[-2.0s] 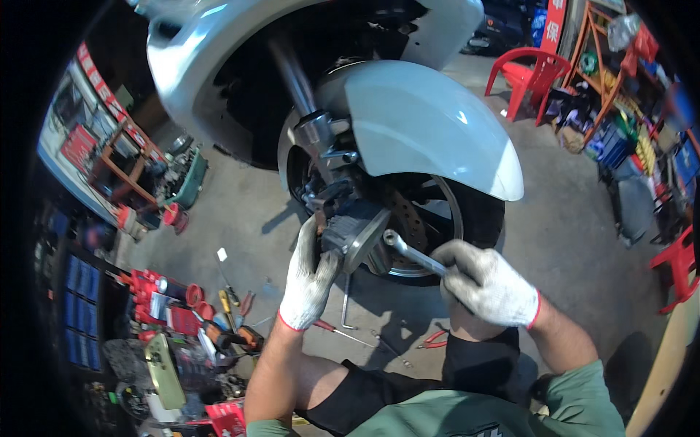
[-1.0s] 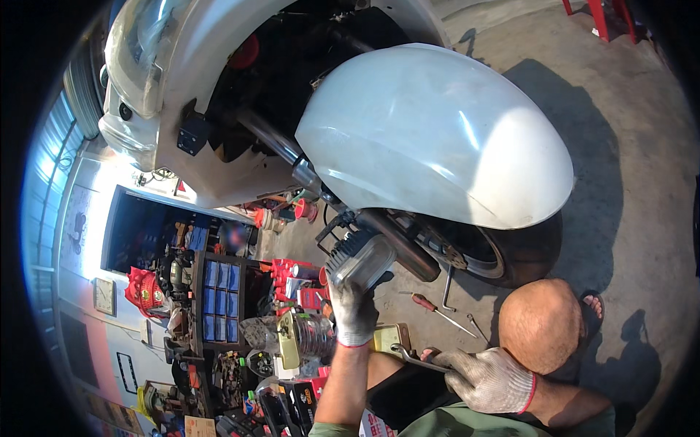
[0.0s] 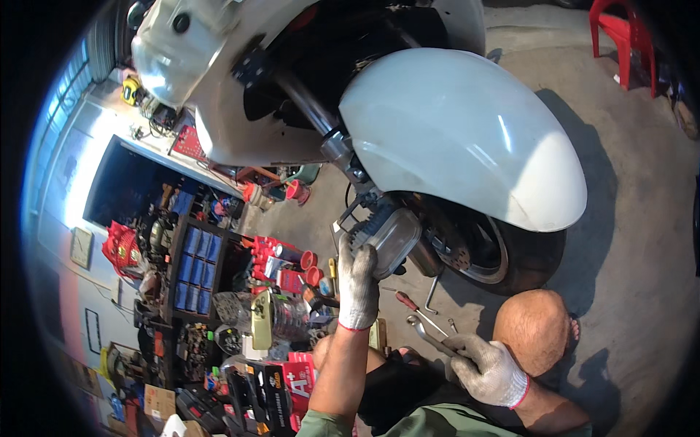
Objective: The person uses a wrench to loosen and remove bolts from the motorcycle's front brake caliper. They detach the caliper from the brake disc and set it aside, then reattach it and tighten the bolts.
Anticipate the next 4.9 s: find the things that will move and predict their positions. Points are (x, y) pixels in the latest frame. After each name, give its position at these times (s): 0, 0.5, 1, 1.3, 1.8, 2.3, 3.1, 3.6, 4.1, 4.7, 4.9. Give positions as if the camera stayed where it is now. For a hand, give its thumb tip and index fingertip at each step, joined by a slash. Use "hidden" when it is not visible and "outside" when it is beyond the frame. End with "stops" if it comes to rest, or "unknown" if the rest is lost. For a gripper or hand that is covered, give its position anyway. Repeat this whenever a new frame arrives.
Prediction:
silver ring wrench: (442, 347) (445, 254) (392, 210) (385, 195) (396, 209) (379, 189) (384, 187) (387, 200) (387, 206) (386, 187) (406, 209)
finned rectangular auxiliary lamp: (386, 238) (402, 235) (408, 242) (403, 237) (394, 242) stops
left hand: (361, 245)/(364, 225) (353, 222)/(382, 209) (368, 213)/(390, 209) (367, 212)/(389, 211) (363, 214)/(385, 211) (362, 212)/(385, 209) (360, 211)/(389, 212) stops
right hand: (455, 359)/(448, 345) (470, 275)/(461, 259) (399, 212)/(404, 201) (385, 191)/(395, 181) (407, 218)/(405, 206) (374, 175)/(379, 165) (378, 172)/(383, 162) (387, 196)/(389, 185) (389, 210)/(392, 196) (378, 174)/(390, 167) (410, 208)/(413, 196)

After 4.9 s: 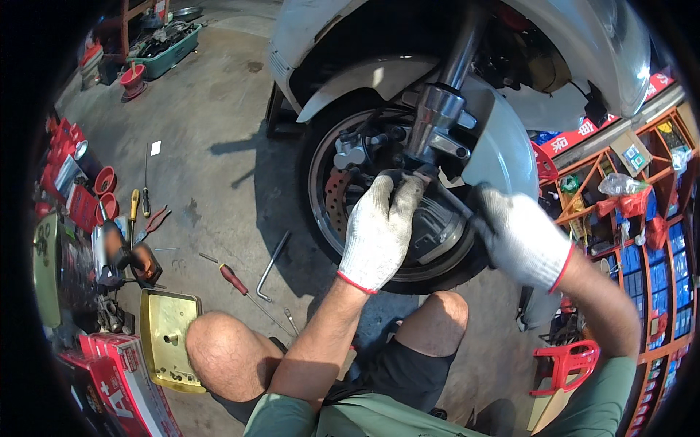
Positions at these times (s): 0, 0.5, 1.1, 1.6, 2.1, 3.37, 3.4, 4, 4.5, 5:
silver ring wrench: (457, 204) (468, 183) (457, 199) (465, 183) (457, 203) (463, 186) (462, 186) (452, 211) (467, 185) (459, 207)
right hand: (486, 213)/(483, 203) (500, 180)/(500, 178) (480, 214)/(474, 202) (496, 185)/(489, 177) (480, 217)/(480, 204) (491, 183)/(487, 174) (492, 186)/(488, 177) (469, 231)/(469, 207) (492, 188)/(490, 179) (480, 221)/(476, 200)

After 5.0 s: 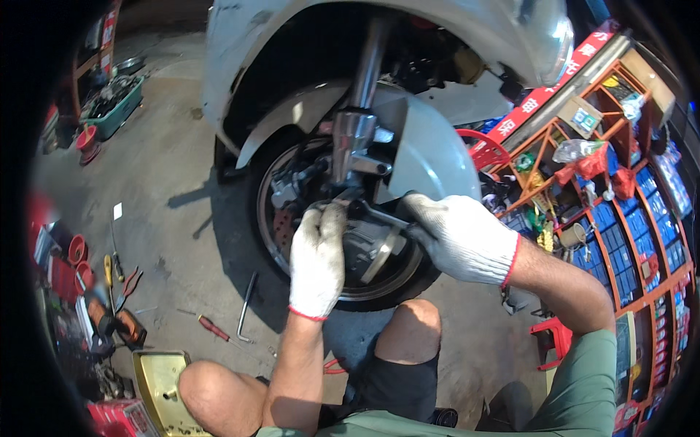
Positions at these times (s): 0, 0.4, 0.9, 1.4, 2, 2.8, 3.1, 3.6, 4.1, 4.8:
silver ring wrench: (394, 221) (388, 201) (393, 210) (390, 221) (395, 203) (393, 204) (399, 213) (394, 219) (396, 197) (395, 198)
right hand: (417, 229)/(411, 210) (422, 204)/(415, 193) (421, 213)/(417, 202) (412, 231)/(415, 220) (419, 203)/(415, 194) (423, 207)/(417, 199) (421, 217)/(415, 205) (417, 227)/(411, 214) (421, 195)/(414, 185) (422, 198)/(412, 187)

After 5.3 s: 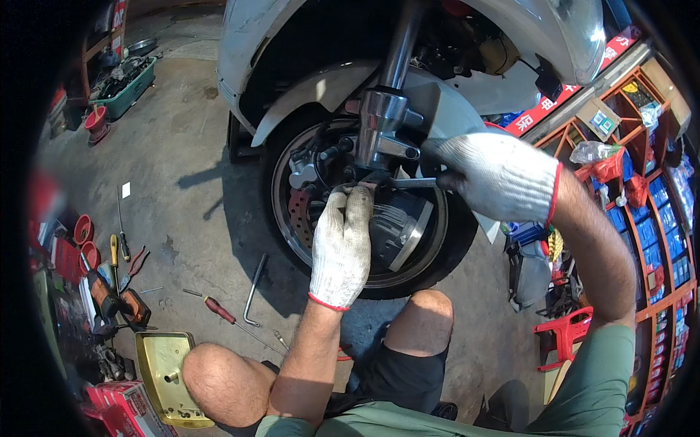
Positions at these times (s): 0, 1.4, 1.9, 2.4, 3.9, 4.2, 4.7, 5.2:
silver ring wrench: (422, 182) (422, 182) (422, 191) (419, 199) (416, 192) (419, 203) (417, 205) (422, 185)
right hand: (451, 181)/(442, 171) (450, 177)/(444, 167) (452, 194)/(439, 181) (446, 206)/(441, 193) (448, 197)/(438, 181) (448, 211)/(435, 194) (444, 213)/(431, 195) (454, 180)/(431, 171)

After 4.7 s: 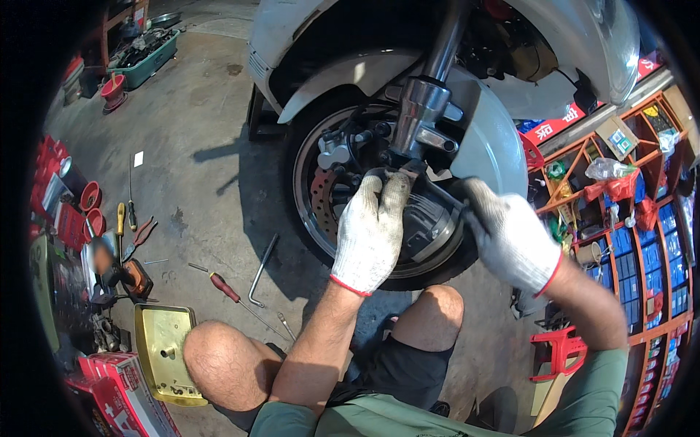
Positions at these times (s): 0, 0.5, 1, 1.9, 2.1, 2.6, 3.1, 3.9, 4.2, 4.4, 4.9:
silver ring wrench: (450, 199) (457, 179) (459, 184) (458, 181) (452, 190) (460, 195) (457, 189) (511, 262) (494, 290) (515, 275) (463, 236)
finned rectangular auxiliary lamp: (428, 223) (427, 223) (433, 223) (435, 222) (432, 220) (434, 222) (434, 223) (527, 262) (583, 283) (573, 313) (573, 313)
scooter front wheel with white fender and fork: (401, 165) (401, 165) (401, 165) (401, 165) (401, 165) (401, 165) (401, 165) (401, 165) (401, 165) (401, 165) (388, 177)
left hand: (399, 175)/(396, 188) (400, 177)/(397, 187) (399, 179)/(399, 188) (397, 179)/(401, 180) (395, 179)/(402, 182) (396, 179)/(400, 185) (395, 178)/(400, 182) (367, 182)/(369, 180) (344, 199)/(349, 190) (328, 235)/(325, 224) (391, 280)/(385, 264)
right hand: (475, 210)/(464, 191) (489, 179)/(467, 167) (487, 187)/(478, 175) (485, 183)/(464, 164) (480, 201)/(462, 179) (485, 199)/(467, 181) (485, 192)/(468, 179) (526, 275)/(514, 266) (504, 304)/(496, 291) (505, 284)/(502, 279) (463, 234)/(459, 228)

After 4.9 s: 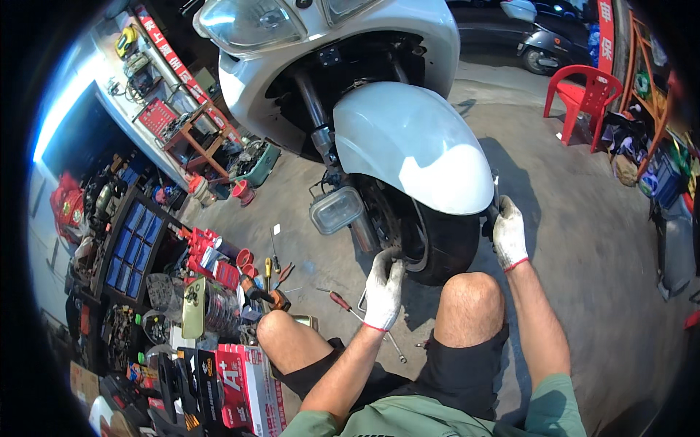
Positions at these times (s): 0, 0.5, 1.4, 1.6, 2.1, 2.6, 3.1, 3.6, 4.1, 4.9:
silver ring wrench: (495, 208) (439, 230) (461, 234) (462, 232) (463, 235) (469, 227) (488, 229) (495, 232) (504, 228) (512, 221)
finned rectangular auxiliary lamp: (336, 209) (336, 209) (336, 209) (336, 209) (336, 209) (336, 209) (336, 209) (336, 209) (329, 173) (358, 164)
scooter front wheel with white fender and fork: (410, 184) (383, 192) (399, 190) (398, 189) (399, 189) (404, 187) (416, 183) stops
left hand: (398, 262)/(397, 250) (369, 272)/(363, 260) (394, 269)/(380, 252) unknown
right hand: (489, 206)/(491, 201) (439, 242)/(435, 231) (461, 237)/(450, 227) (458, 237)/(450, 225) (460, 237)/(450, 226) (462, 225)/(455, 212) (487, 205)/(482, 193) (493, 220)/(494, 203) (501, 214)/(503, 203) (504, 213)/(505, 197)

